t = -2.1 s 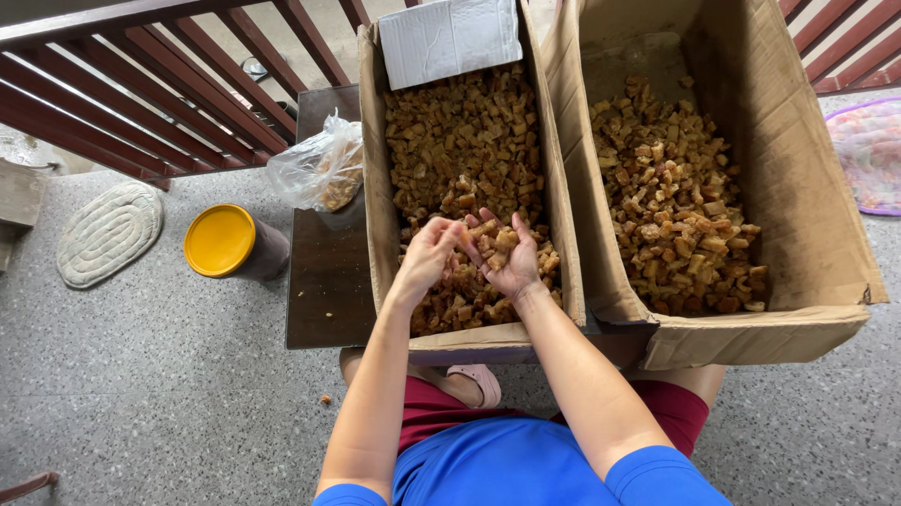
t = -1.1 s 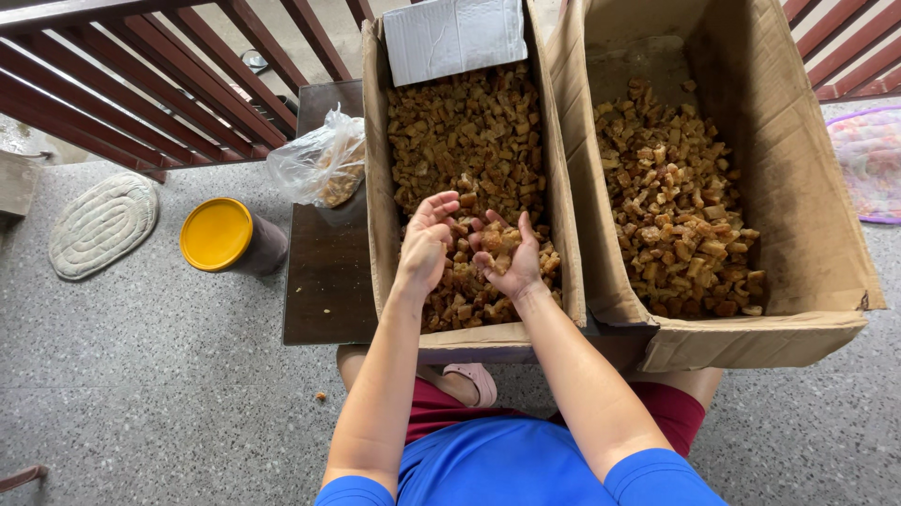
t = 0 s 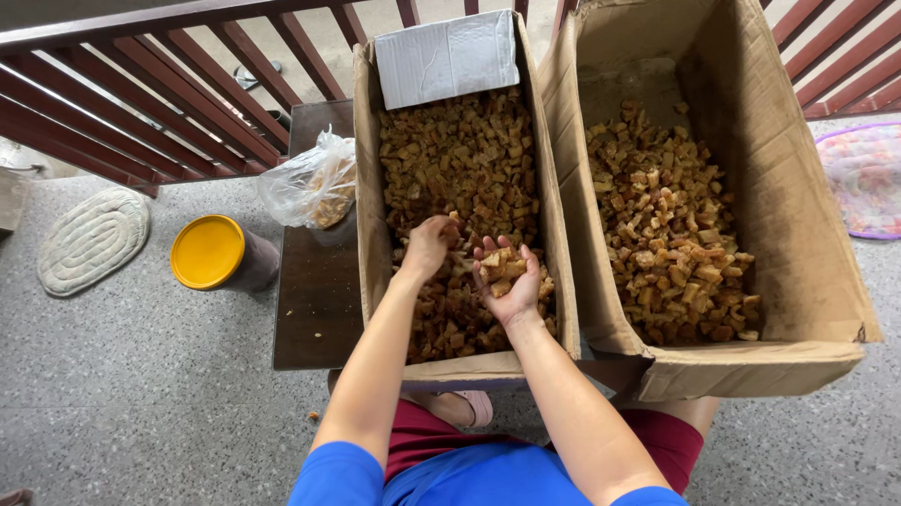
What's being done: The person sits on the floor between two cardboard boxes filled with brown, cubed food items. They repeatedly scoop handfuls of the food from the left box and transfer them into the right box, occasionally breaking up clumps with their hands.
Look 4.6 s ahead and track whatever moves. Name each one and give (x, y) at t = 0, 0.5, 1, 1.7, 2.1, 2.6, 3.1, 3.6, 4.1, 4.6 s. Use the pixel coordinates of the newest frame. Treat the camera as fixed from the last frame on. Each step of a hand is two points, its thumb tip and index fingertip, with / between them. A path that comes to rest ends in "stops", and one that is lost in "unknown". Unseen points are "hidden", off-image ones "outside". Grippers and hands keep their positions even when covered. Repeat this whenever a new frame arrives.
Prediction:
handful of brown food cubes: (503, 267) (482, 273) (491, 275) (490, 265) (507, 260) (498, 267) (494, 274) (502, 274) (495, 265) (514, 259)
left hand: (450, 232)/(456, 219) (448, 269)/(457, 253) (486, 279)/(493, 252) (450, 237)/(448, 214) (461, 301)/(455, 274) (439, 315)/(436, 292) (480, 262)/(487, 231) (489, 266)/(491, 251) (454, 239)/(443, 215) (452, 279)/(451, 265)
right hand: (524, 245)/(503, 238) (516, 243)/(479, 234) (518, 239)/(480, 235) (522, 239)/(495, 232) (539, 241)/(517, 232) (521, 238)/(500, 230) (515, 239)/(479, 236) (522, 240)/(485, 230) (531, 239)/(495, 231) (550, 238)/(521, 225)

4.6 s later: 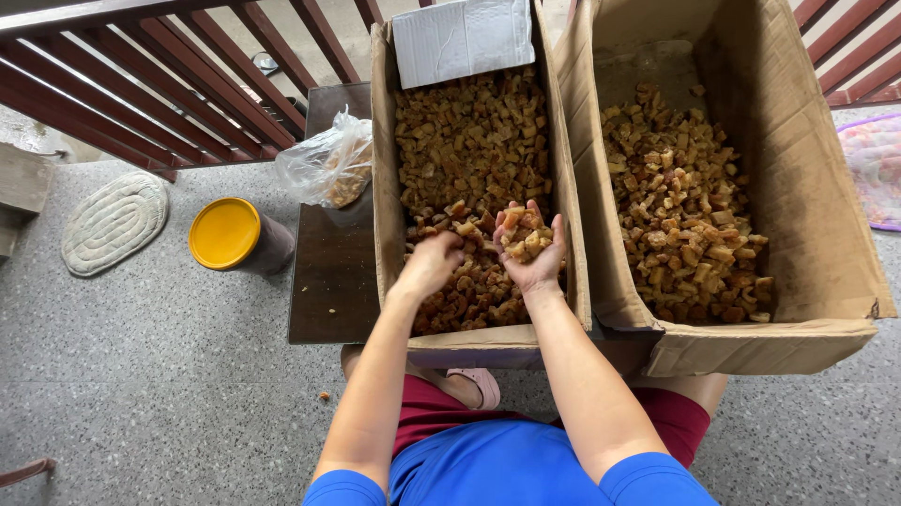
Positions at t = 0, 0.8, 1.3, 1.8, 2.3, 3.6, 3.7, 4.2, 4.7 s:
handful of brown food cubes: (524, 235) (507, 246) (505, 244) (500, 244) (489, 251) hidden hidden hidden hidden
left hand: (463, 255)/(461, 241) (488, 235)/(494, 223) (484, 221)/(479, 214) (424, 221)/(419, 211) (442, 233)/(442, 223) (409, 236)/(414, 232) (412, 235)/(419, 232) (419, 235)/(421, 233) (462, 234)/(464, 216)
right hand: (560, 214)/(531, 201) (538, 212)/(498, 206) (547, 215)/(502, 208) (542, 213)/(498, 208) (512, 217)/(482, 216) (462, 176)/(465, 166) (432, 211)/(451, 179) (466, 276)/(469, 249) (529, 202)/(493, 197)

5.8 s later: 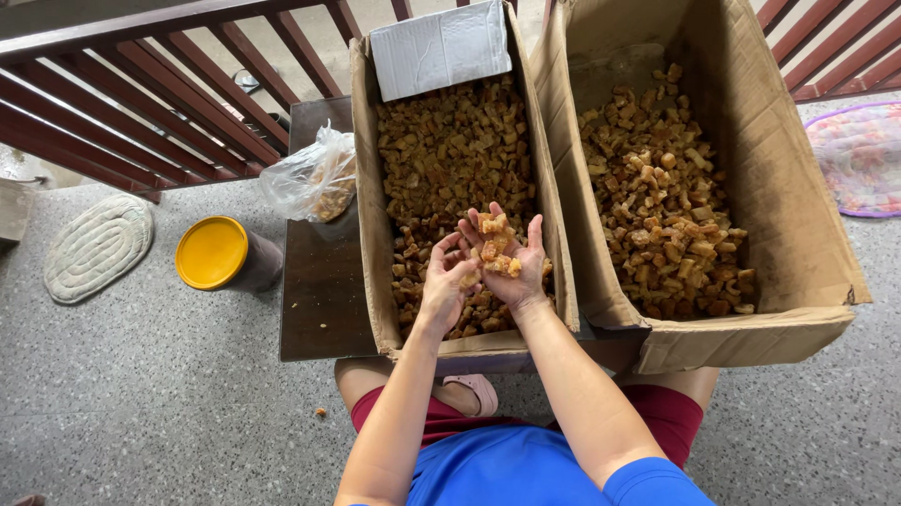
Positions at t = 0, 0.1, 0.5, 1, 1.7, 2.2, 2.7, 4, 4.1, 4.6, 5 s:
left hand: (470, 260)/(457, 236) (462, 263)/(454, 236) (506, 266)/(507, 255) (467, 228)/(468, 225) (404, 256)/(419, 244) (476, 237)/(483, 230) (466, 233)/(465, 224) (468, 240)/(460, 217) (461, 230)/(451, 207) (459, 319)/(438, 272) (437, 295)/(436, 276)
right hand: (544, 216)/(493, 203) (546, 216)/(497, 204) (539, 216)/(491, 207) (541, 216)/(491, 205) (533, 214)/(489, 205) (506, 227)/(481, 217) (493, 225)/(466, 219) (507, 218)/(470, 223) (513, 214)/(484, 214) (538, 213)/(515, 206) (529, 213)/(503, 208)

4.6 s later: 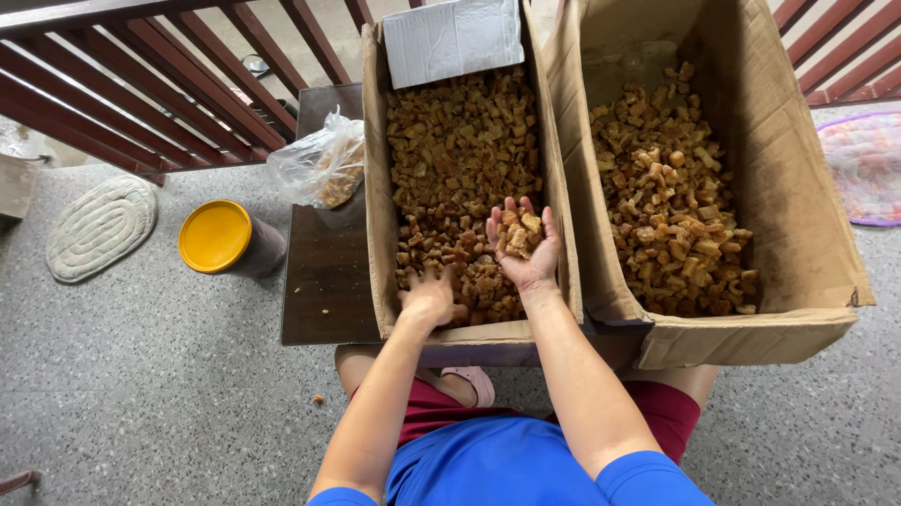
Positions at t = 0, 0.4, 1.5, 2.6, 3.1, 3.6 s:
handful of brown food cubes: (520, 232) (513, 234) (474, 249) (483, 250) (487, 247) (509, 230)
left hand: (465, 312)/(446, 264) (443, 287)/(443, 268) (443, 218)/(455, 204) (419, 216)/(437, 228) (476, 219)/(487, 208) (430, 239)/(429, 231)
right hand: (548, 208)/(525, 200) (539, 207)/(513, 201) (485, 222)/(470, 226) (485, 229)/(477, 220) (514, 214)/(481, 214) (545, 195)/(510, 195)

